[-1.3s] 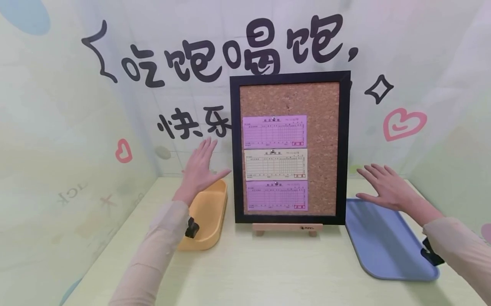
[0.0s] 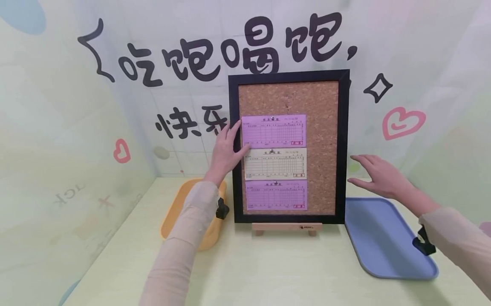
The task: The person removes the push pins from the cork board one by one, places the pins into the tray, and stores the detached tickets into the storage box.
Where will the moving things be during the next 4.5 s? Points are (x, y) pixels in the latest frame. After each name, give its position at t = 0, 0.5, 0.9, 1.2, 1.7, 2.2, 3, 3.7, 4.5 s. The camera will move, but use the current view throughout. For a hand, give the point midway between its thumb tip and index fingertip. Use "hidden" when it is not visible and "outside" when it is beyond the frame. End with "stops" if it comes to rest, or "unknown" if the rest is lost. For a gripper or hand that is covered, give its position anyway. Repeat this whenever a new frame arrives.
right hand: (344, 171) (334, 157) (319, 149) (304, 140) (288, 130) (273, 127) (266, 120) stops

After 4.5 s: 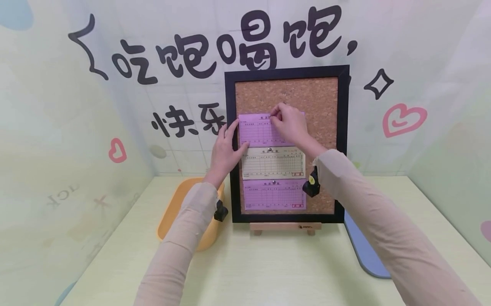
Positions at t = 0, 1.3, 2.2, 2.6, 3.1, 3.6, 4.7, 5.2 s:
small dark push pin: (271, 116) (271, 116) (281, 123) (286, 128) stops
left hand: (236, 131) (237, 131) (235, 130) (232, 127) (231, 114) (237, 117) stops
right hand: (265, 116) (265, 116) (274, 124) (280, 131) stops

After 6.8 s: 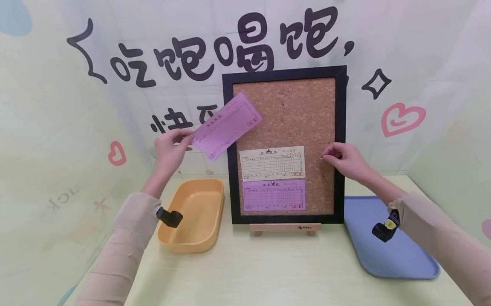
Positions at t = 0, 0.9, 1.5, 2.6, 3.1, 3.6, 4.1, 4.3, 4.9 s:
purple paper ticket: (226, 127) (196, 171) (188, 198) (201, 217) (203, 218) (203, 218) (202, 218) (202, 221) (201, 215)
small dark push pin: (321, 157) (358, 185) (365, 205) (365, 212) (361, 222) (360, 231) stops
left hand: (188, 135) (160, 181) (155, 209) (177, 222) (183, 230) (182, 228) (181, 227) (181, 227) (209, 198)
right hand: (316, 157) (351, 182) (358, 202) (358, 212) (354, 221) (353, 230) (354, 231) (355, 230) (350, 205)

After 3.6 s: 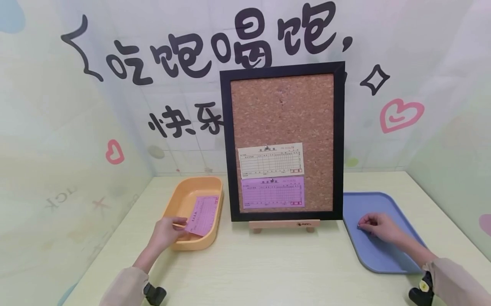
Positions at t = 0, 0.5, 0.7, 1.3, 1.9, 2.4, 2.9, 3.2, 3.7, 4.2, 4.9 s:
left hand: (181, 226) (180, 226) (180, 225) (208, 196) (226, 165) (234, 161) stops
right hand: (352, 226) (352, 228) (353, 226) (349, 201) (328, 174) (298, 164) (275, 156) (268, 150) (263, 149) stops

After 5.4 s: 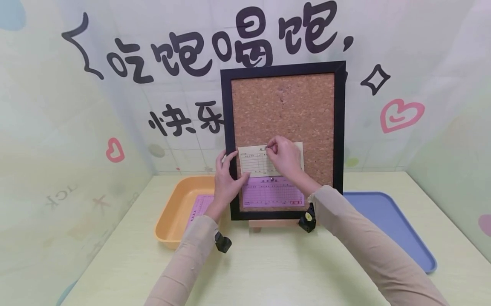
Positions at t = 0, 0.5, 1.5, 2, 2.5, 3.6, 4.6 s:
small dark push pin: (267, 147) (267, 147) (267, 147) (267, 146) (267, 146) (282, 160) (282, 161)
right hand: (262, 148) (261, 148) (261, 148) (261, 147) (261, 147) (275, 161) (275, 161)

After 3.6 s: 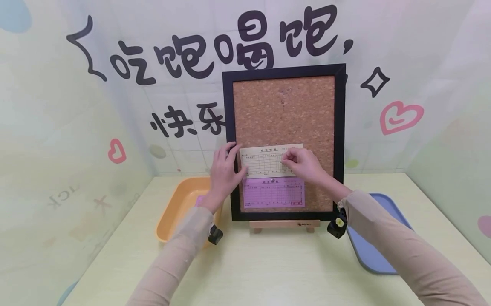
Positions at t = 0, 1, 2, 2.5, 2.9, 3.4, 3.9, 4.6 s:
cream paper ticket: (272, 161) (272, 161) (274, 163) (259, 153) (231, 149) (204, 159) (188, 178) (187, 202)
small dark push pin: (282, 161) (282, 161) (286, 163) (297, 168) (312, 178) (336, 185) (351, 194) (359, 213)
left hand: (237, 155) (239, 156) (240, 152) (221, 146) (193, 148) (164, 161) (150, 178) (153, 204)
right hand: (276, 162) (276, 162) (279, 164) (290, 168) (307, 176) (330, 183) (344, 192) (353, 211)

